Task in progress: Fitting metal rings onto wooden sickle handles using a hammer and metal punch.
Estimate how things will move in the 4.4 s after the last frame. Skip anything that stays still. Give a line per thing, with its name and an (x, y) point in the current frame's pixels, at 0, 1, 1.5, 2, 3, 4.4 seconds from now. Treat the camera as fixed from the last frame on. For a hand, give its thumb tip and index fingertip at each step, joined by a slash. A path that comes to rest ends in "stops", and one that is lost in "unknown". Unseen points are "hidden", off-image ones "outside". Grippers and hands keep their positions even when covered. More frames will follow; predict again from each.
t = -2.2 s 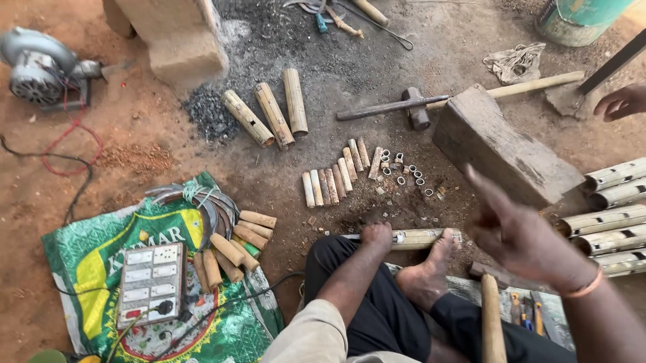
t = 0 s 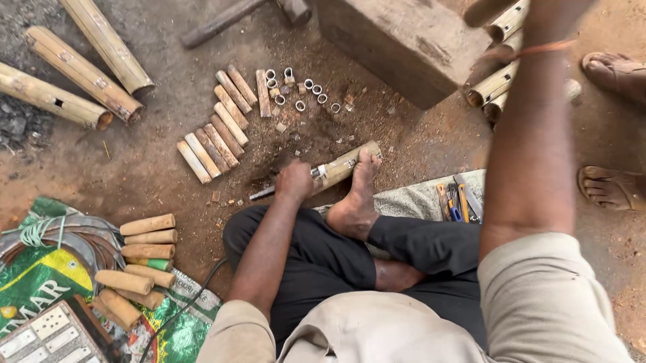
sledge hammer with wooden handle: hidden (413, 194) (379, 189) (392, 204) (404, 203) (399, 193)
metal punch: (289, 184) (335, 179) (334, 165) (307, 156) (308, 157) (364, 158)
left hand: (323, 190)/(309, 182) (348, 171)/(343, 166) (352, 171)/(344, 177) (331, 155)/(325, 171) (329, 153)/(331, 157) (381, 161)/(366, 169)
right hand: (480, 15)/outside (386, 228)/(399, 207) (378, 226)/(385, 216) (401, 239)/(395, 230) (409, 242)/(403, 231) (416, 222)/(418, 209)

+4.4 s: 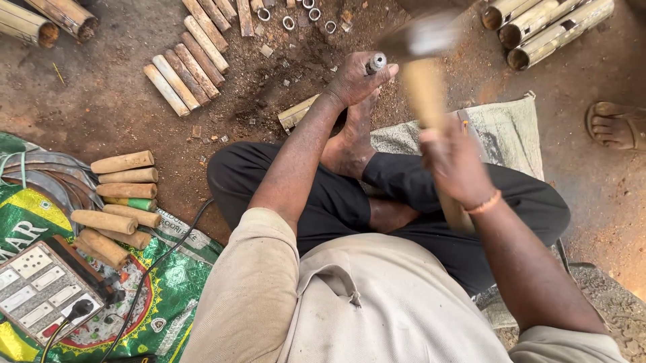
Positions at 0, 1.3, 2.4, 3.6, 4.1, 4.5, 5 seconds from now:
sledge hammer with wooden handle: (429, 101) (506, 136) (561, 227) (471, 106) (553, 199) (395, 90) (452, 123)
metal punch: (376, 65) (327, 65) (374, 67) (313, 67) (325, 66) (328, 62) (338, 57)
left hand: (396, 69)/(376, 79) (353, 58)/(350, 64) (392, 76)/(375, 85) (341, 68)/(323, 83) (348, 69)/(329, 83) (348, 69)/(336, 80) (351, 62)/(335, 52)
right hand: (442, 137)/(443, 122) (507, 184)/(482, 144) (607, 228)/(583, 204) (460, 155)/(446, 137) (604, 242)/(554, 182) (403, 132)/(401, 120) (452, 155)/(443, 147)

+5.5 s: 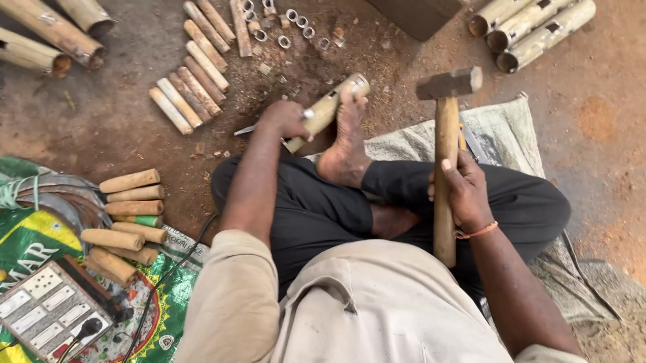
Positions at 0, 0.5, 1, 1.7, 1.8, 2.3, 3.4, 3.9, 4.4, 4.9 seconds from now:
sledge hammer with wooden handle: (447, 146) (419, 75) (466, 73) (588, 198) (587, 191) (422, 88) (432, 111) (561, 125) (570, 134) (500, 75)
metal punch: (275, 123) (272, 127) (284, 104) (350, 51) (348, 58) (344, 33) (328, 41) (333, 45) (331, 46) (339, 57)
bamboo tube with square holes: (325, 112) (286, 107) stops
left hand: (307, 140)/(297, 118) (304, 143)/(292, 118) (314, 101)/(301, 101) (375, 49)/(362, 61) (375, 54)/(362, 65) (367, 44)/(363, 45) (354, 37)/(345, 52) (360, 43)/(350, 57) (357, 41)/(344, 58) (362, 50)/(352, 63)
right hand: (445, 159)/(438, 154) (406, 107)/(401, 103) (457, 101)/(438, 88) outside/(625, 153) outside/(606, 173) (422, 128)/(426, 114) (412, 164)/(421, 139) (490, 145)/(543, 97) (513, 143)/(572, 84) (439, 122)/(460, 97)

